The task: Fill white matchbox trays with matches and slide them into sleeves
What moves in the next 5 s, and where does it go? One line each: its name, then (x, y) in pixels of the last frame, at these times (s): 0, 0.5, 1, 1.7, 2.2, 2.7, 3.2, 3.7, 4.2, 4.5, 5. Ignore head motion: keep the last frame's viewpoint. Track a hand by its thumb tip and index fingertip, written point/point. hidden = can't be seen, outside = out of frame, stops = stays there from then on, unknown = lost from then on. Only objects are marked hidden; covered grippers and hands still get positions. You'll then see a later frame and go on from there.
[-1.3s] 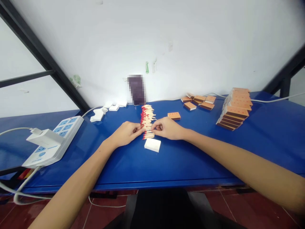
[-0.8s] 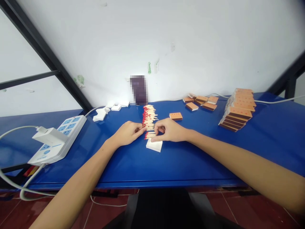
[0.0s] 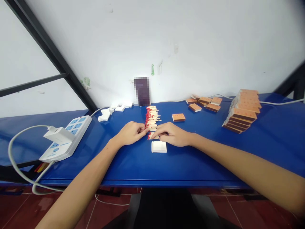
left hand: (149, 130)/(140, 135) (148, 130)/(140, 135) (148, 130)/(140, 135) (148, 130)/(140, 135) (146, 134)/(143, 136) (151, 139)/(153, 134) (154, 137)/(155, 134) (156, 136)/(153, 135) (152, 137)/(149, 135) stops
right hand: (159, 137)/(152, 141) (160, 137)/(150, 140) (159, 136)/(150, 138) (159, 135)/(151, 138) (161, 130)/(156, 132) (163, 134)/(158, 135) (162, 134)/(157, 134) (157, 137)/(157, 135) stops

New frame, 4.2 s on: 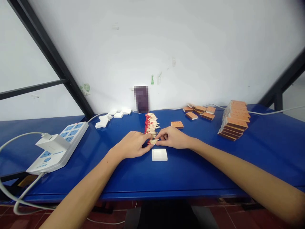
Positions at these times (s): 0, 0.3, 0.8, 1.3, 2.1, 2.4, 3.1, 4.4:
small bunch of red-tipped matches: (153, 142) (153, 142) (153, 142) (153, 141) (152, 141) (153, 142) (154, 141) (158, 147)
left hand: (153, 145)/(149, 142) (152, 144)/(150, 143) (153, 144)/(150, 145) (153, 144)/(151, 145) (154, 143)/(154, 143) (154, 143)/(153, 144) (156, 144)/(156, 144) (161, 152)/(161, 150)
right hand: (156, 144)/(156, 143) (156, 145)/(156, 144) (157, 143)/(157, 145) (157, 143)/(157, 143) (157, 141)/(156, 144) (157, 142)/(157, 144) (158, 142)/(158, 140) (162, 152)/(168, 153)

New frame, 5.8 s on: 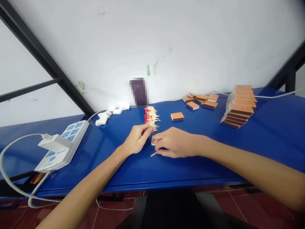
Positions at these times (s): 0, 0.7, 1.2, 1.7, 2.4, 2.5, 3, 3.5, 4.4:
white matchbox tray: (154, 141) (156, 134) (154, 133) (151, 132) (152, 133) (153, 133) (158, 147) stops
small bunch of red-tipped matches: (154, 141) (154, 136) (154, 133) (151, 132) (152, 133) (152, 134) (158, 148) stops
left hand: (153, 129)/(153, 135) (158, 138)/(157, 136) (155, 138)/(153, 129) (154, 135)/(152, 127) (154, 137)/(153, 127) (154, 138)/(153, 129) (159, 155)/(157, 141) (145, 130)/(146, 130) (145, 133)/(146, 134)
right hand: (160, 152)/(161, 154) (162, 124)/(153, 117) (159, 127)/(155, 127) (156, 131)/(156, 132) (157, 133)/(157, 137) (157, 133)/(157, 137) (161, 129)/(156, 125) (160, 132)/(157, 133) (159, 134)/(161, 135)

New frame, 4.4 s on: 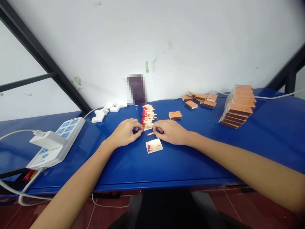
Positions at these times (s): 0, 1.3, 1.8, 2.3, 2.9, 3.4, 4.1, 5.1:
right hand: (156, 133)/(157, 134) (154, 134)/(153, 133) (154, 133)/(153, 134) (155, 132)/(149, 130) (155, 131)/(150, 132) (154, 133)/(149, 135) (154, 133)/(149, 132) (154, 133)/(154, 135)

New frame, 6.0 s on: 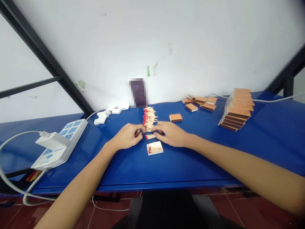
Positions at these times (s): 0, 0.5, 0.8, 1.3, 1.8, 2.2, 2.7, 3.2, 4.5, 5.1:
right hand: (155, 134)/(151, 133) (155, 134)/(151, 133) (156, 134)/(151, 135) (156, 133)/(152, 135) (157, 131)/(152, 131) (159, 129)/(158, 131) (158, 132)/(159, 133) (157, 132)/(158, 134) (158, 132)/(149, 131) (157, 132)/(149, 132)

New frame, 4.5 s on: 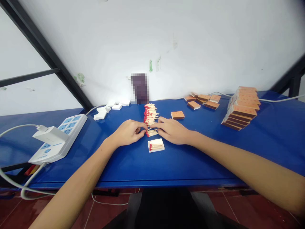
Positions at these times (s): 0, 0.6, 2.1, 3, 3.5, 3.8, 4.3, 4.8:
small bunch of red-tipped matches: (152, 133) (152, 132) (152, 132) (152, 130) (151, 130) (151, 129) (155, 140) (155, 140)
left hand: (144, 132)/(147, 132) (145, 132)/(148, 133) (151, 133)/(150, 133) (151, 132)/(149, 132) (151, 131)/(150, 132) (149, 132)/(148, 133) (156, 143)/(151, 149) (150, 145)/(153, 145)
right hand: (159, 130)/(149, 128) (158, 129)/(150, 129) (154, 132)/(154, 134) (155, 131)/(157, 133) (155, 130)/(156, 131) (154, 131)/(156, 131) (161, 143)/(164, 145) (159, 142)/(162, 144)

